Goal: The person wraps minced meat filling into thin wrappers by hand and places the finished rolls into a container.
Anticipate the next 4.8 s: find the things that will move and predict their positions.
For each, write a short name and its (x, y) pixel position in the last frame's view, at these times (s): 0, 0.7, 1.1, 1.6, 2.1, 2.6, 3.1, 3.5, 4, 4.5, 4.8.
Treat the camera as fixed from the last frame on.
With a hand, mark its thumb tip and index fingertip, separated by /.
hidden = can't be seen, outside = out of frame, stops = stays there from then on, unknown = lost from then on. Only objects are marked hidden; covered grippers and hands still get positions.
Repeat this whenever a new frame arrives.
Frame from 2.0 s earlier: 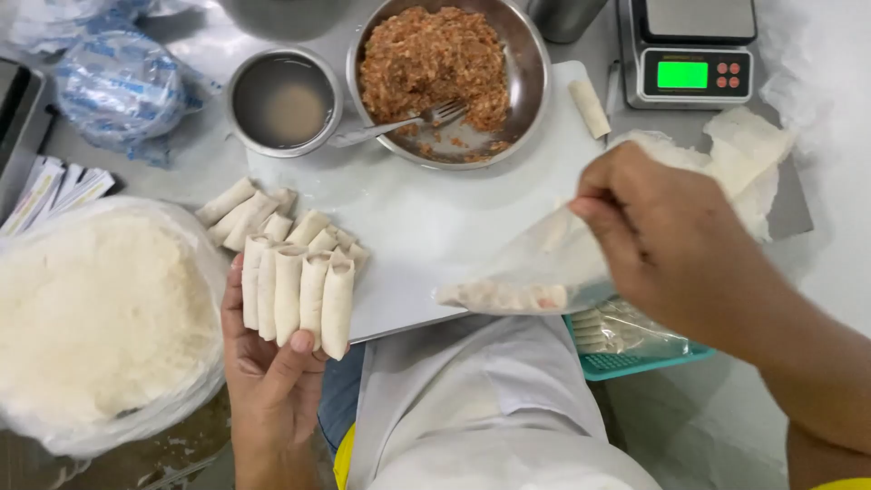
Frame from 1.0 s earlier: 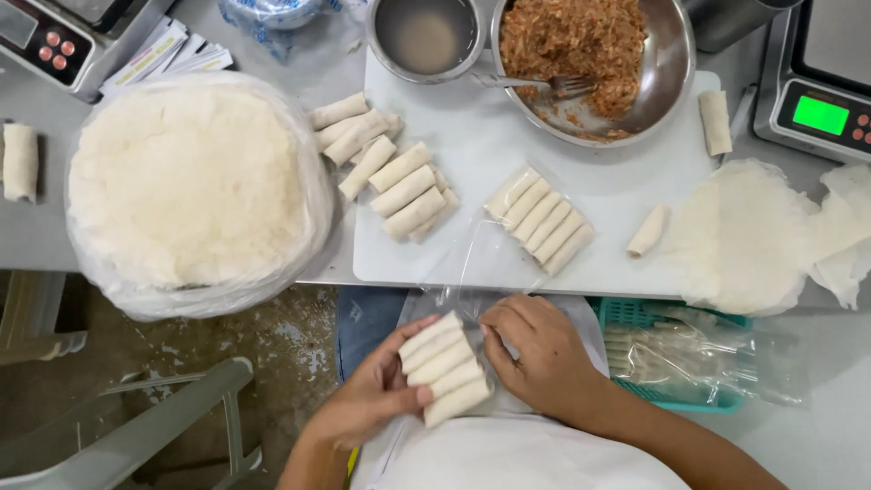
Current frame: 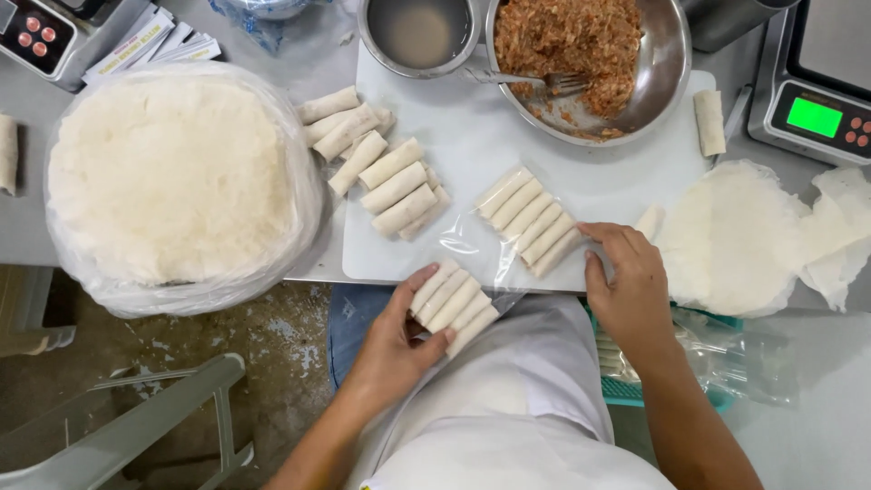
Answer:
clear plastic bag of rolls: (512, 234) (558, 210) (564, 201) (564, 198) (560, 202) (605, 196) (606, 207) (607, 201) (556, 200) (601, 212) (591, 208)
bunch of five spring rolls: (453, 306) (504, 252) (510, 250) (510, 254) (506, 250) (559, 244) (561, 246) (562, 241) (514, 232) (556, 230) (555, 224)
left hand: (452, 334)/(436, 267) (497, 286)/(488, 219) (508, 284)/(501, 219) (503, 265)/(496, 221) (448, 265)/(451, 235) (474, 295)/(463, 280) (542, 279)/(551, 281) (487, 270)/(491, 265) (419, 279)/(395, 233) (475, 227)/(448, 172) (474, 206)/(449, 154)
right hand: (596, 255)/(581, 229) (595, 265)/(583, 223) (582, 265)/(576, 223) (579, 266)/(573, 225) (588, 258)/(573, 226) (526, 327)/(558, 308) (549, 320)/(555, 351) (531, 312)/(549, 341) (581, 239)/(586, 206) (575, 292)/(600, 249) (525, 287)/(559, 221)

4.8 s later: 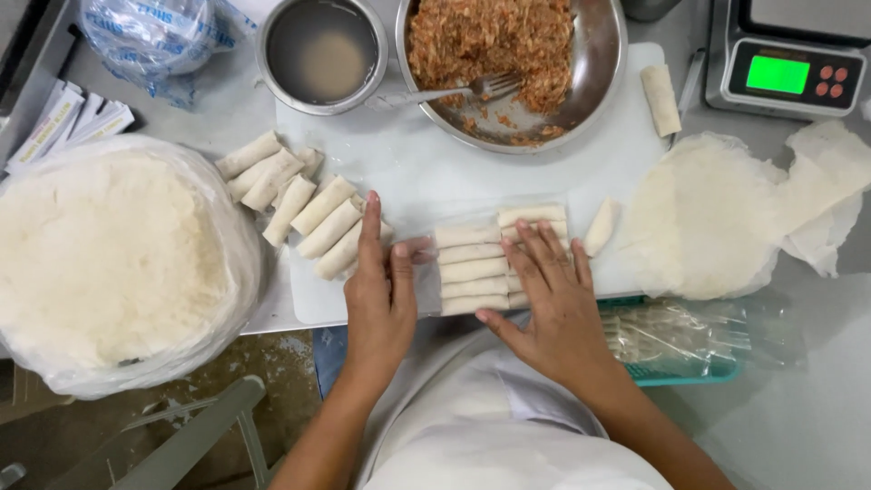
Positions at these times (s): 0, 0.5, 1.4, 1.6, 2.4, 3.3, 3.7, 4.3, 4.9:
clear plastic bag of rolls: (490, 261) (493, 259) (504, 255) (510, 248) (510, 248) (491, 288) (495, 287) (500, 285) (482, 260)
single spring roll: (600, 227) (600, 227) (600, 227) (600, 227) (543, 297) (395, 267) (410, 249) (435, 237) (460, 225)
left hand: (402, 248)/(370, 197) (423, 245)/(423, 206) (411, 233)/(404, 196) (385, 256)/(372, 215) (534, 304)/(541, 281) (385, 290)/(381, 272) (402, 261)/(397, 255) (416, 268)/(406, 263) (415, 272)/(387, 221)
right hand: (479, 313)/(504, 241) (470, 317)/(500, 233) (486, 302)/(489, 242) (636, 238)/(626, 227) (553, 312)/(553, 285) (402, 221)/(397, 234) (403, 222)/(400, 229) (412, 215)/(392, 219) (478, 284)/(476, 226)

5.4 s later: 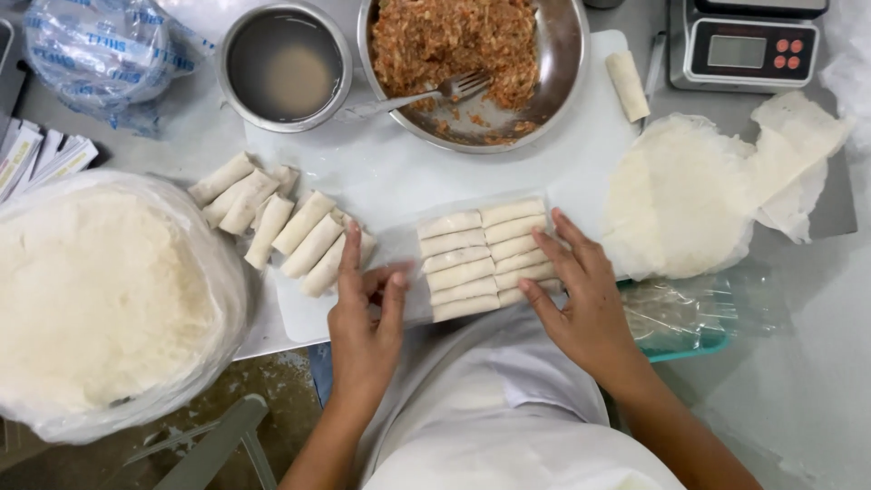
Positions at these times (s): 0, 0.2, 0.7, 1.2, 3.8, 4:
clear plastic bag of rolls: (482, 259) (470, 260) (472, 253) (479, 256) hidden outside
bunch of five spring rolls: (459, 274) (446, 276) (436, 274) (455, 270) hidden outside
left hand: (394, 279)/(345, 227) (374, 286)/(346, 237) (402, 294)/(375, 239) (407, 297)/(386, 246) (504, 275)/(504, 277) (506, 280)/(499, 283)
right hand: (522, 282)/(533, 229) (470, 296)/(466, 246) (440, 327)/(428, 266) (532, 291)/(545, 242) unknown

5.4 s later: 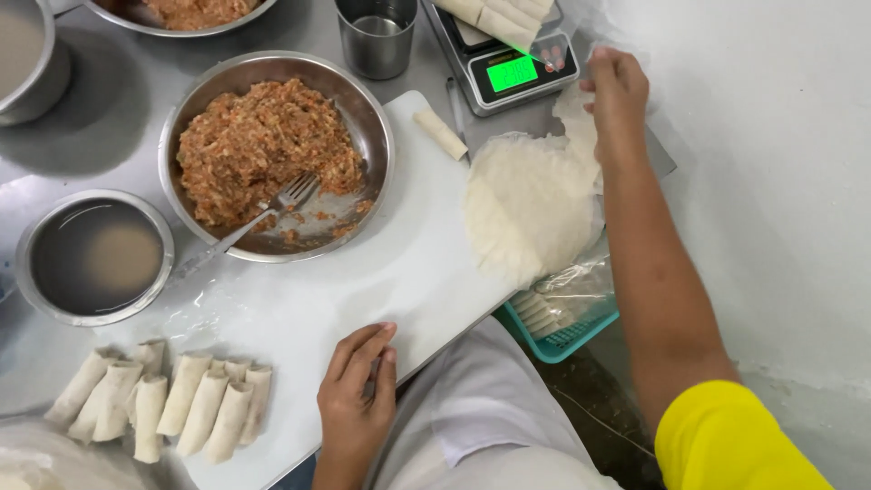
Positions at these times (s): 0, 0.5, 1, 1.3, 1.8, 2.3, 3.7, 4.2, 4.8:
clear plastic bag of rolls: (501, 19) (553, 111) (614, 217) (654, 289) (584, 293) (573, 296) (555, 298) stops

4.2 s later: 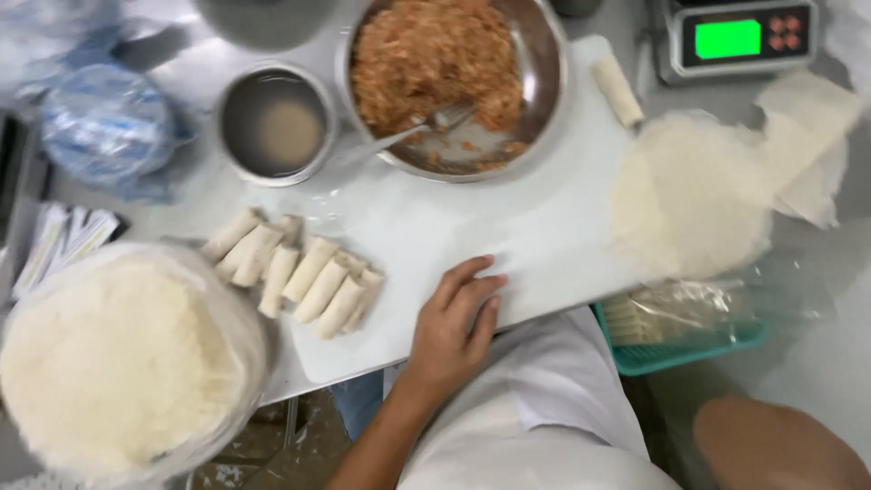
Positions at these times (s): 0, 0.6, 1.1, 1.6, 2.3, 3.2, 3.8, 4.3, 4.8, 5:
thin round wrapper: (690, 197) (690, 197) (690, 197) (675, 198) (726, 197) (457, 273) (442, 263) (453, 275) (498, 289) (518, 285)
thin round wrapper: hidden hidden hidden hidden hidden hidden hidden hidden (430, 254) (449, 232)
left hand: (492, 293)/(501, 274) (484, 295)/(495, 277) (482, 298)/(492, 282) (482, 296)/(493, 281) (484, 298)/(497, 284) (440, 292)/(440, 261) (508, 302)/(500, 293) (464, 304)/(467, 294) (461, 291)/(470, 277) (443, 293)/(454, 273)

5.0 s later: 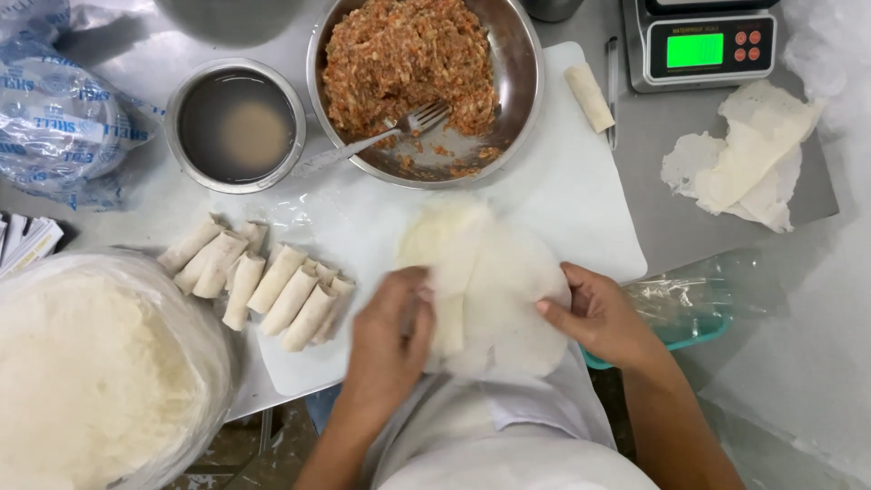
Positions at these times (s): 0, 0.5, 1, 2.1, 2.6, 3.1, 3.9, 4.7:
thin round wrapper: (497, 299) (511, 329) (688, 201) (726, 210) stops
thin round wrapper: (429, 245) (469, 279) (447, 290) (488, 271) (499, 266) (496, 287) (561, 283) (682, 227)
thin round wrapper: hidden hidden hidden hidden hidden hidden (474, 305) (495, 353)
left hand: (423, 306)/(434, 286) (471, 297)/(463, 319) (404, 284)/(387, 284) (546, 343)/(529, 329) (481, 305)/(485, 296) (500, 309)/(502, 285) (443, 263)/(454, 273) (448, 329)/(465, 317)
right hand: (539, 302)/(532, 286) (537, 293)/(533, 300) (724, 196)/(761, 176) (553, 323)/(547, 323) (556, 318)/(566, 318) (537, 300)/(529, 299) (669, 218)/(657, 219) (553, 305)/(536, 291)

